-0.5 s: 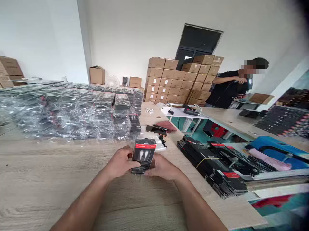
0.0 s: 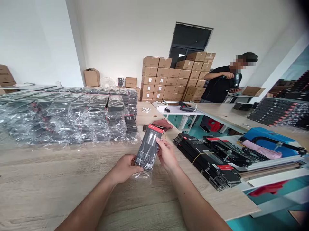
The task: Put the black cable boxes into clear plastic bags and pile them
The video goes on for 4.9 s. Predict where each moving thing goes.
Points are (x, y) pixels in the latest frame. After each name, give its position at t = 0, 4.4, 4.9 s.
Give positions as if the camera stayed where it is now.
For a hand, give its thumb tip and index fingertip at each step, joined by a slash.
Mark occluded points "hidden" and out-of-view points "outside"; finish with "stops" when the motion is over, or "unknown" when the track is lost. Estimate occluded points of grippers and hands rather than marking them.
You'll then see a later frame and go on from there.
black cable box: (149, 148) (132, 119) (132, 119)
clear plastic bag: (147, 157) (132, 124) (132, 124)
stack of black cable boxes: hidden outside (23, 157)
black cable box: hidden outside (1, 136)
left hand: (144, 170)/(144, 165) outside (4, 206)/outside

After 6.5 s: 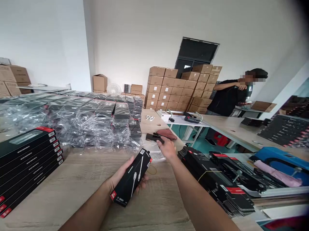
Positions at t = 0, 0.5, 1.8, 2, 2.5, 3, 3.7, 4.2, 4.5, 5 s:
black cable box: (132, 177) (130, 181) (133, 181) (135, 184) (134, 189) (134, 190) (146, 186) (140, 200) stops
clear plastic bag: hidden hidden hidden (151, 150) (149, 149) (152, 151) (168, 142) (155, 148) (151, 148) (151, 150)
left hand: (134, 157)/(147, 171) (133, 165)/(137, 165) (134, 168)/(133, 153) (134, 170)/(133, 153) (136, 174)/(138, 159) (136, 172)/(137, 156) (154, 170)/(153, 155) (152, 181)/(151, 164) (149, 178)/(146, 161) (150, 180)/(144, 159)
right hand: (158, 141)/(160, 138) (151, 144)/(152, 136) unknown

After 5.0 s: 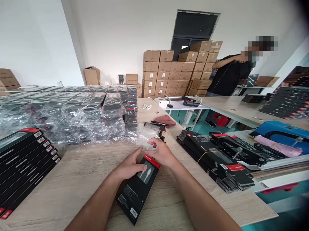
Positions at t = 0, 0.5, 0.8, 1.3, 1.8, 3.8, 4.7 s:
black cable box: (139, 187) (140, 187) (137, 182) (135, 176) (138, 172) (140, 150) (152, 141)
clear plastic bag: (148, 137) (148, 135) (148, 138) (147, 137) (146, 137) (141, 130) (150, 149)
left hand: (148, 167)/(142, 147) (149, 167)/(143, 148) (145, 163)/(141, 146) (142, 157)/(136, 141) (142, 153)/(140, 145) (136, 164)/(134, 153) (149, 163)/(146, 163)
right hand: (147, 151)/(147, 144) (155, 144)/(151, 142) (153, 142)/(149, 143) (150, 147)/(146, 149) (149, 146)/(142, 146) (144, 152)/(141, 144) (158, 133)/(155, 132)

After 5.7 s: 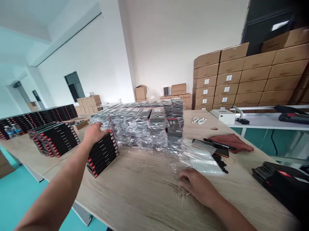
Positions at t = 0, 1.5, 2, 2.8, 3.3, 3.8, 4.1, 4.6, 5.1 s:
black cable box: (100, 137) (173, 197) (172, 196) (170, 190) (178, 200) (175, 194) (167, 189) (171, 196) (175, 199)
clear plastic bag: (186, 164) (211, 158) (205, 150) (216, 173) (209, 180) (214, 176) (207, 166) (197, 149) (186, 156)
left hand: (111, 130)/(105, 127) (181, 177)/(179, 164) (178, 177)/(177, 168) (176, 169)/(181, 170) (180, 166)/(194, 180) (186, 171)/(189, 176) (179, 166)/(181, 174) (171, 158)/(182, 176) (187, 174)/(188, 176)
right hand: (182, 181)/(182, 182) (238, 154)/(244, 160) (223, 144)/(226, 144) (232, 165)/(233, 169) (211, 166)/(215, 164) (227, 166)/(215, 149) (223, 152)/(217, 143) (205, 152)/(193, 151) (190, 173)/(184, 174)

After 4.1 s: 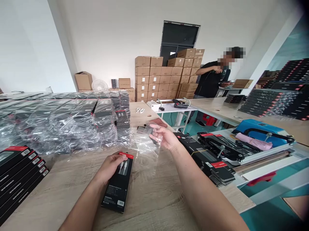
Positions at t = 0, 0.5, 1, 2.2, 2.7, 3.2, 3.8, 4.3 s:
black cable box: (118, 182) (122, 185) (126, 186) (129, 182) (128, 183) (128, 181) (133, 181) (129, 187)
clear plastic bag: (147, 145) (141, 134) (133, 142) (132, 144) (130, 144) (129, 144) (141, 139) (134, 142)
left hand: (128, 154)/(129, 159) (120, 148)/(131, 161) (134, 159)/(135, 159) (133, 156)/(134, 156) (133, 157)/(132, 161) (132, 156)/(132, 159) (133, 161)/(132, 149) (133, 166)/(137, 157)
right hand: (156, 131)/(152, 125) (145, 135)/(138, 136) (137, 155)/(132, 158) (142, 156)/(140, 158) (137, 153)/(138, 155) (137, 151)/(138, 153) (153, 139)/(152, 139) (139, 157)/(136, 157)

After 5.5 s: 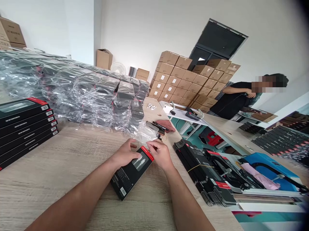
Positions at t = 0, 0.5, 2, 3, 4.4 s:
black cable box: (132, 172) (132, 168) (142, 148) (154, 143) (145, 104)
clear plastic bag: (143, 135) (145, 135) (151, 129) (151, 150) (143, 111)
left hand: (140, 156)/(137, 141) (139, 150)/(141, 144) (138, 143)/(137, 139) (147, 164)/(146, 157) (37, 117)/(18, 93)
right hand: (149, 144)/(145, 144) (151, 146)/(149, 144) (147, 150)/(147, 144) (163, 137)/(159, 135) (152, 142)/(151, 147)

